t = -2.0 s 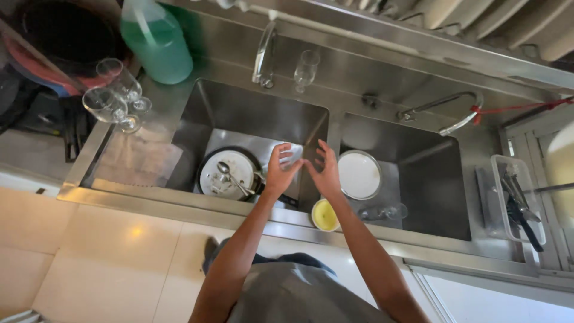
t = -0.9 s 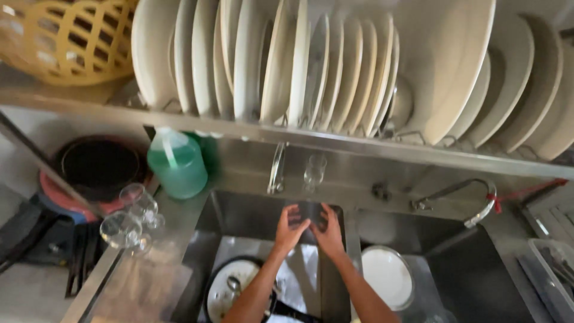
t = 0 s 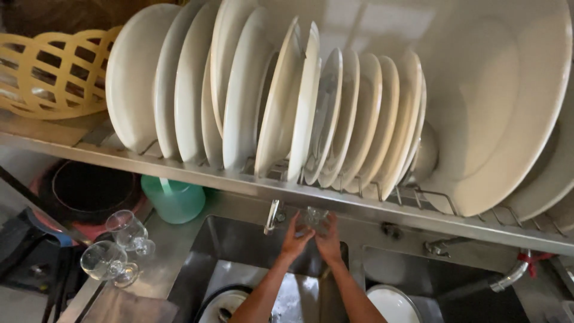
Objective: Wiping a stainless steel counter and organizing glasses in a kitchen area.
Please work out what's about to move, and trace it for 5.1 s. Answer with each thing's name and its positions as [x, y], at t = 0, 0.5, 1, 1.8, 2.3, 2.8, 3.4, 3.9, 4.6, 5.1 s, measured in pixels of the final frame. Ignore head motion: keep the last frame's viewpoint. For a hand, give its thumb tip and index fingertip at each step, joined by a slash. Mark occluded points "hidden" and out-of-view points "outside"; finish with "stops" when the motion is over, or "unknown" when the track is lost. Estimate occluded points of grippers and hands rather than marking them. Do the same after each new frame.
slender clear stemmed glass: [311, 218] [313, 217] [314, 217] [319, 215] [308, 275] outside [158, 321] [139, 274] [137, 244] [138, 226]
left hand: [314, 231]/[299, 211] [315, 230]/[308, 219] [317, 228]/[308, 214] [320, 235]/[312, 214] [316, 275]/[303, 246] [280, 319]/[265, 290] [207, 315]/[193, 290] [185, 283]/[169, 266] [171, 259]/[156, 249] [165, 243]/[152, 235]
right hand: [312, 230]/[329, 210] [315, 229]/[320, 218] [315, 225]/[325, 216] [316, 233]/[332, 212] [309, 274]/[331, 244] [274, 319]/[294, 286] [200, 316]/[220, 282] [179, 285]/[194, 252] [164, 261]/[178, 234] [162, 243]/[174, 221]

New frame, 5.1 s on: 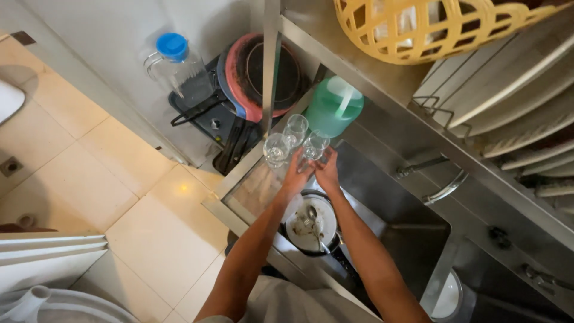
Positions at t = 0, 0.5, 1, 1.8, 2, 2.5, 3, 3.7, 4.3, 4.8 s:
slender clear stemmed glass: [315, 146] [320, 139] [323, 140] [327, 128] [327, 128] [327, 128] [327, 128] [327, 128] [330, 132] [330, 132]
wide clear wine glass: [276, 151] [276, 151] [276, 151] [276, 151] [276, 151] [288, 149] stops
beige cleaning cloth: [265, 190] [265, 190] [265, 190] [284, 195] [282, 193] [288, 203] stops
left hand: [314, 165]/[302, 147] [320, 160]/[307, 139] [323, 158]/[314, 147] [296, 182]/[296, 172] [283, 190]/[287, 177] [283, 174]/[267, 150] [288, 172]/[275, 148] [288, 170]/[274, 148] [295, 166]/[278, 147] [290, 165]/[279, 144]
right hand: [310, 162]/[327, 146] [316, 157]/[333, 141] [320, 157]/[335, 138] [313, 165]/[326, 149] [301, 169]/[311, 154] [290, 167]/[305, 145] [290, 167]/[302, 144] [292, 166]/[303, 143] [321, 146]/[342, 136] [322, 143]/[341, 136]

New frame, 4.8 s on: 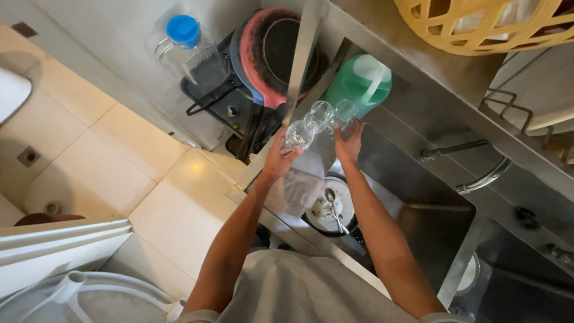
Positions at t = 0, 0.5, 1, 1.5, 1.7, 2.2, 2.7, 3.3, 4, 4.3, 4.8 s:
slender clear stemmed glass: [343, 115] [342, 113] [346, 101] stops
wide clear wine glass: [298, 137] [301, 140] [300, 140] [297, 143] [299, 142] [299, 143] [300, 142] [297, 141] [300, 119] stops
slender clear stemmed glass: [318, 117] [318, 117] [318, 117] [320, 116] [320, 117] [320, 119] [319, 121] [319, 101] stops
beige cleaning cloth: [297, 192] [297, 192] [297, 192] [297, 192] [297, 192] [297, 192] [297, 192] [297, 192] [296, 183] [305, 186] [366, 208]
left hand: [300, 151]/[288, 129] [302, 156]/[290, 133] [301, 157]/[288, 133] [298, 160]/[286, 136] [299, 159]/[287, 134] [299, 160]/[288, 136] [301, 159]/[290, 135] [295, 162]/[279, 137] [282, 171]/[281, 162] [291, 175]/[288, 161] [358, 196]/[356, 188]
right hand: [334, 126]/[354, 118] [337, 126]/[353, 114] [324, 130]/[339, 119] [311, 126]/[335, 115] [312, 126]/[336, 117] [311, 125]/[336, 115] [313, 131]/[337, 116] [318, 148]/[329, 141] [311, 179]/[315, 173] [321, 181]/[327, 174] [384, 219]/[393, 214]

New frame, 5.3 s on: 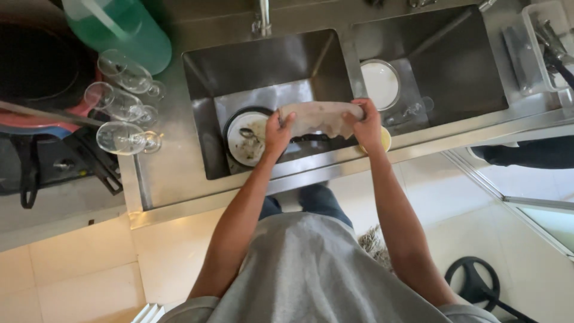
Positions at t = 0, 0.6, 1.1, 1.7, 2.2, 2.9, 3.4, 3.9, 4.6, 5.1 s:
beige cleaning cloth: [319, 118] [386, 97] [396, 102] [383, 102] [381, 101] [376, 83] [374, 66] [365, 65] [385, 93] [385, 92]
left hand: [293, 114]/[292, 109] [348, 98]/[344, 97] [353, 107]/[341, 97] [364, 121]/[366, 107] [364, 123]/[365, 102] [355, 108]/[358, 84] [356, 93]/[356, 72] [355, 80]/[351, 63] [366, 113]/[366, 93] [366, 111]/[366, 93]
right hand: [344, 114]/[352, 103] [398, 88]/[403, 78] [399, 96]/[402, 85] [375, 118]/[374, 108] [375, 118]/[371, 102] [364, 103]/[362, 84] [363, 88]/[359, 68] [358, 79]/[352, 62] [373, 107]/[369, 93] [373, 106]/[370, 92]

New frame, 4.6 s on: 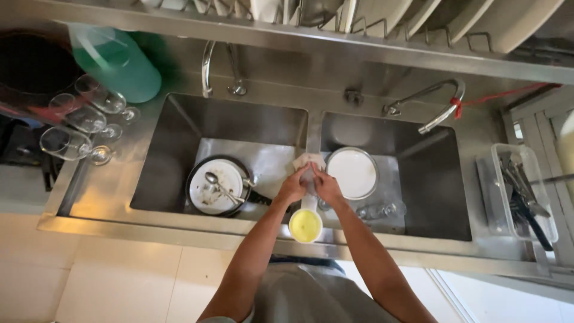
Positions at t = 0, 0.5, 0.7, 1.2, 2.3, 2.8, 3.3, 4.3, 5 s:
beige cleaning cloth: [309, 164] [309, 164] [311, 163] [311, 150] [306, 166] [322, 159] [293, 164] [90, 204] [34, 198]
left hand: [306, 181]/[309, 162] [307, 179]/[310, 162] [308, 178]/[310, 160] [311, 167]/[311, 149] [300, 178]/[306, 165] [318, 172]/[321, 155] [294, 158]/[292, 146] [143, 190]/[152, 180] [105, 185]/[113, 179]
right hand: [314, 176]/[312, 162] [315, 175]/[313, 162] [317, 173]/[316, 159] [316, 161]/[315, 147] [319, 176]/[313, 163] [338, 175]/[332, 158] [309, 169]/[308, 151] [168, 184]/[161, 162] [125, 185]/[132, 176]

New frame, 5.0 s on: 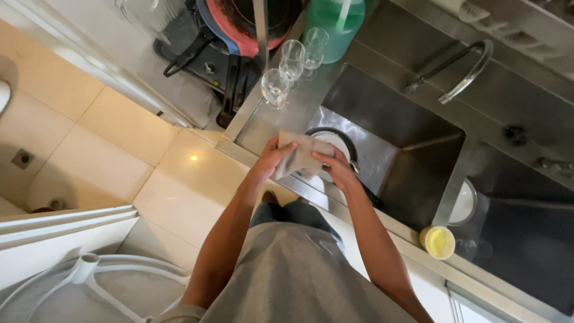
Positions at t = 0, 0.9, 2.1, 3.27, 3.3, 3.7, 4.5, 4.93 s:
wide clear wine glass: [275, 88] [275, 88] [304, 119] [357, 132] [358, 132] [355, 126] [367, 129] [387, 155]
beige cleaning cloth: [301, 154] [255, 141] [267, 163] stops
left hand: [295, 144]/[297, 139] [243, 131]/[230, 114] [299, 134]/[295, 109] [350, 146]/[345, 121] [350, 145]/[345, 121] [348, 140]/[343, 116] [358, 143]/[355, 118] [381, 166]/[383, 140]
right hand: [314, 154]/[314, 145] [289, 139]/[293, 127] [301, 138]/[320, 117] [350, 151]/[370, 131] [350, 150]/[370, 131] [346, 145]/[368, 124] [354, 148]/[380, 131] [377, 170]/[404, 156]

